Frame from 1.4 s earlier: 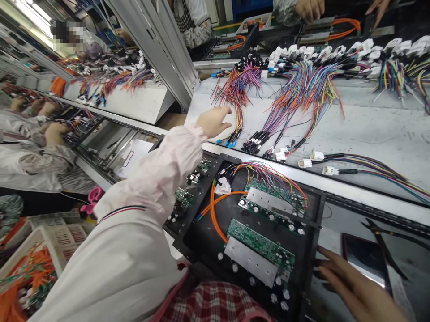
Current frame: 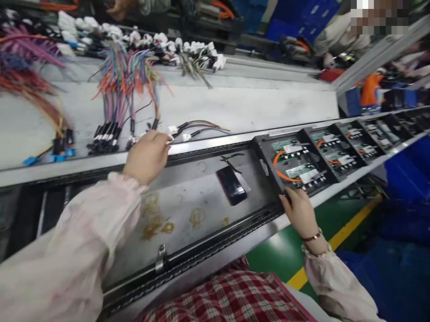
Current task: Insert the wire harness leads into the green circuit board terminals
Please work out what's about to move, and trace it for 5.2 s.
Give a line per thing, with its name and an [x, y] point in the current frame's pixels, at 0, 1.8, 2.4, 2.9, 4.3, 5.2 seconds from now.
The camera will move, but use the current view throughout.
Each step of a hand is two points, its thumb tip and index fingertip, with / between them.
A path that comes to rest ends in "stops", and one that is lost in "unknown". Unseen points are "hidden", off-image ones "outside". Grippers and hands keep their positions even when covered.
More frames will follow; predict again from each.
black tray with circuit boards and orange cables: [293, 165] [169, 217] [173, 217] [175, 210] stops
short wire harness with white connector: [195, 134] hidden [82, 169] [82, 167] [107, 172] [96, 171]
right hand: [279, 194]/[281, 189] [187, 182]/[183, 175] [188, 184]/[185, 183] [160, 182]/[164, 185] [163, 176]/[163, 178] [158, 172]/[158, 172]

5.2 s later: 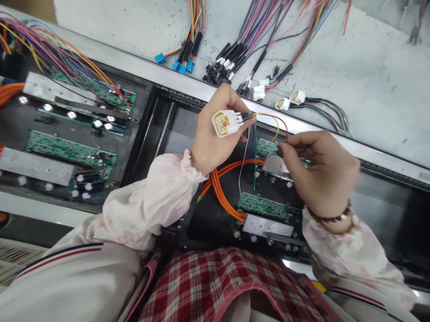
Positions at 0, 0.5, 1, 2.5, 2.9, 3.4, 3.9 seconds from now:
left hand: [270, 120]/[244, 116] [271, 122]/[243, 119] [258, 124]/[258, 121] [260, 125]/[255, 121] [261, 122]/[256, 120] [268, 122]/[257, 120] [264, 124]/[258, 119]
right hand: [280, 150]/[280, 150] [271, 151]/[271, 150] [270, 155]/[271, 152] [273, 153]/[274, 152] [269, 144]/[271, 144] [271, 144]/[270, 145] [266, 147]/[267, 147]

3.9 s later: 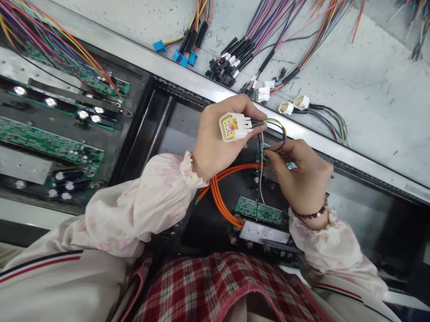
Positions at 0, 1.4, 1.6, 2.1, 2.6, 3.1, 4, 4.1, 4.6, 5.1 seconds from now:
short wire harness with white connector: [252, 125] [255, 124] [251, 122] [254, 123] [256, 129] [262, 136] [262, 140] [262, 140] [259, 160] [218, 132]
left hand: [271, 128]/[266, 122] [267, 124]/[261, 121] [266, 125]/[262, 122] [266, 127]/[263, 122] [259, 129]/[260, 128] [261, 137]/[264, 139] [257, 140]/[264, 143] [258, 140]/[263, 143] [253, 142]/[250, 146] [212, 131]/[216, 124]
right hand: [269, 152]/[270, 152] [298, 161]/[298, 164] [303, 154]/[302, 153] [291, 154]/[293, 154] [276, 151]/[276, 150] [274, 149]/[273, 149] [273, 154]/[270, 152] [273, 153]/[271, 153] [267, 155]/[273, 123] [252, 168]/[264, 140]

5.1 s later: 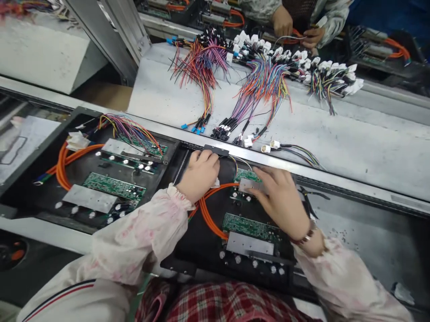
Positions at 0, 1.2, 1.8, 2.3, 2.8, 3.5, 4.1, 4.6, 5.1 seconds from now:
black tray with wired circuit boards: [97, 172] [79, 168] [85, 163] stops
short wire harness with white connector: [222, 165] [211, 163] [211, 163] [211, 163] hidden hidden hidden hidden hidden
long multicolored wire harness with large white connector: [262, 131] [262, 128] [257, 171] [261, 168] [255, 146] [243, 175] [238, 172] [226, 159] [225, 158]
left hand: [218, 167]/[220, 162] [172, 163]/[173, 156] [255, 145]/[255, 161] [275, 166]/[273, 141] [260, 140]/[257, 139] [251, 171]/[242, 170] [244, 171]/[236, 161] [234, 157]/[223, 151] [230, 156]/[219, 150]
right hand: [248, 188]/[251, 168] [275, 122]/[268, 122] [268, 186]/[265, 176] [271, 177]/[268, 183] [292, 200]/[295, 219] [266, 230]/[259, 215] [249, 178]/[251, 182] [260, 193]/[261, 195] [262, 174]/[262, 173]

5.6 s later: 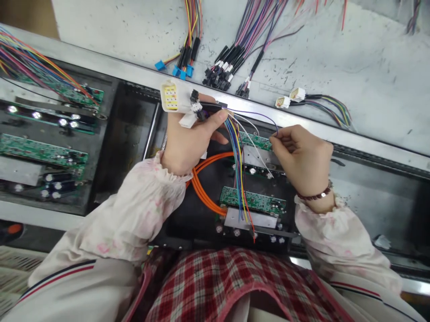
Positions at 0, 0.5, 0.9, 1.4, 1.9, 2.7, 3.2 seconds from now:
right hand: [273, 140]/[272, 140] [268, 139]/[270, 138] [268, 139]/[270, 135] [287, 142]/[284, 142] [277, 141]/[278, 142] [293, 145]/[290, 146] [285, 142]/[285, 142]

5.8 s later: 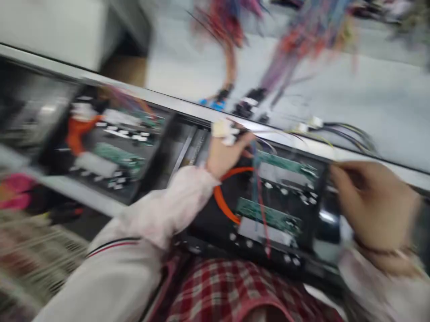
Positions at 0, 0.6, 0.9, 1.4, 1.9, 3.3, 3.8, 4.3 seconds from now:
long multicolored wire harness with large white connector: [245, 141] [249, 134] stops
right hand: [329, 173]/[331, 169] [318, 166]/[317, 165] [315, 166]/[313, 165] [298, 199]/[297, 200] [312, 171]/[309, 169] [307, 163]/[304, 162] [296, 161]/[295, 161] [296, 161]/[294, 161]

